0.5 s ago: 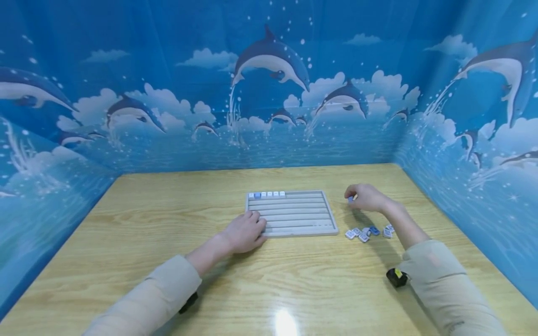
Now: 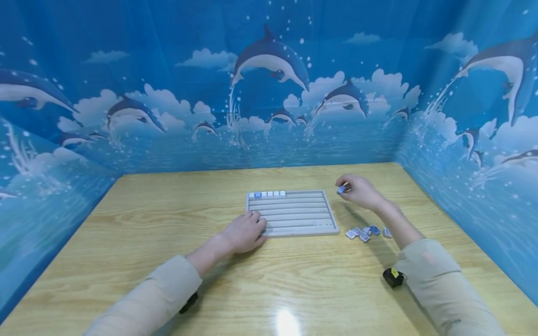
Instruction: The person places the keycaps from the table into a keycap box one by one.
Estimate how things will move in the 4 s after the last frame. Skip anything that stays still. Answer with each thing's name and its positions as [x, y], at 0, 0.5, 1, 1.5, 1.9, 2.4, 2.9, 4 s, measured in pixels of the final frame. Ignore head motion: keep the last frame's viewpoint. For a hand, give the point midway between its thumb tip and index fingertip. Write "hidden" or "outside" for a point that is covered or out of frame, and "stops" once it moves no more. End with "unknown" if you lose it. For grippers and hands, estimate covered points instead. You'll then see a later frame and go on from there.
blue keycap: [341, 189] [334, 190] [324, 190] [308, 187] [299, 186] [290, 191] stops
right hand: [338, 191] [331, 193] [320, 192] [307, 189] [296, 188] [288, 192] stops

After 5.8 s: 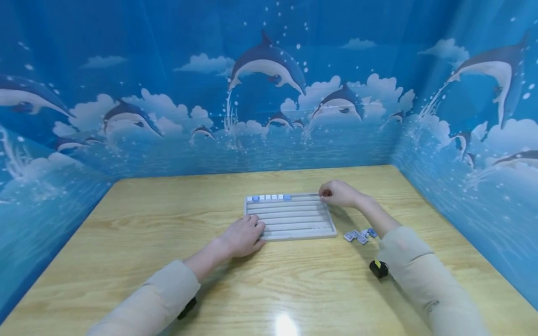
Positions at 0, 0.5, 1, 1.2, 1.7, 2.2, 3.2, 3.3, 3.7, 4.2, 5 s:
white keycap: [389, 229] [389, 229] [389, 229] [390, 230] hidden hidden [361, 204] [357, 203] [348, 203] [337, 198] [307, 188]
right hand: [320, 199] [349, 206] [384, 226] stops

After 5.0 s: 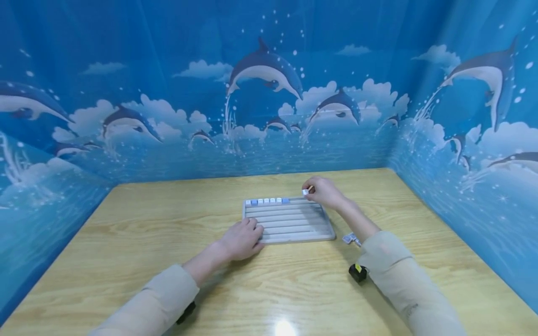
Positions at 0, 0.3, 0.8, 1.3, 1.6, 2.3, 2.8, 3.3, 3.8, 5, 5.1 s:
white keycap: [305, 191] [299, 189] [294, 196] stops
right hand: [304, 194] [297, 192] [293, 197] [291, 200] [291, 201] [290, 201] [290, 200] [291, 200] [307, 198] [343, 237] [343, 240]

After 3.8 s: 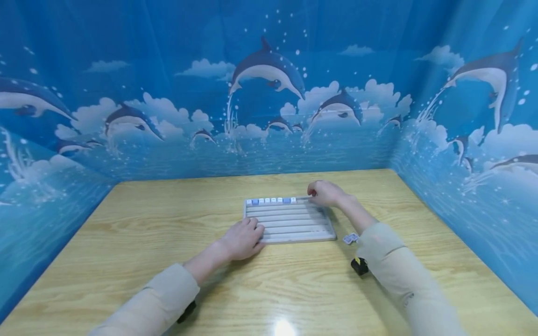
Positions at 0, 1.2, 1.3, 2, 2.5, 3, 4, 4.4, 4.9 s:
white keycap: hidden hidden hidden hidden [346, 222] [344, 215] [334, 206] [325, 205] [315, 198]
right hand: [308, 198] [344, 238] [343, 240] [347, 241] [344, 225] [343, 216] [331, 208] [323, 207] [313, 201]

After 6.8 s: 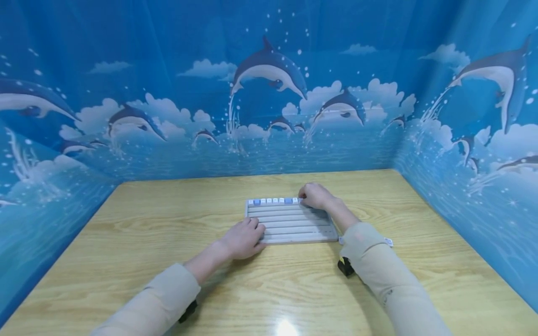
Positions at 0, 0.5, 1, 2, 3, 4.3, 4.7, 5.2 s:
white keycap: [341, 240] [341, 240] [341, 240] [341, 240] [341, 240] [340, 221] [331, 209] [326, 202]
right hand: [299, 200] [299, 200] [305, 199] [338, 219] [344, 243] [339, 224] [329, 210] [323, 204]

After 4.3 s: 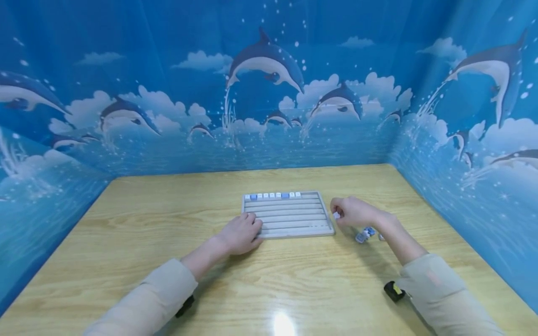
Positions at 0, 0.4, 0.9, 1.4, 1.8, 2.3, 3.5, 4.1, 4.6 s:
white keycap: [336, 215] [328, 203] [323, 196] [318, 186] [315, 180] [320, 176] [305, 192] stops
right hand: [335, 218] [326, 205] [319, 198] [313, 187] [311, 182] [313, 176] [304, 193] stops

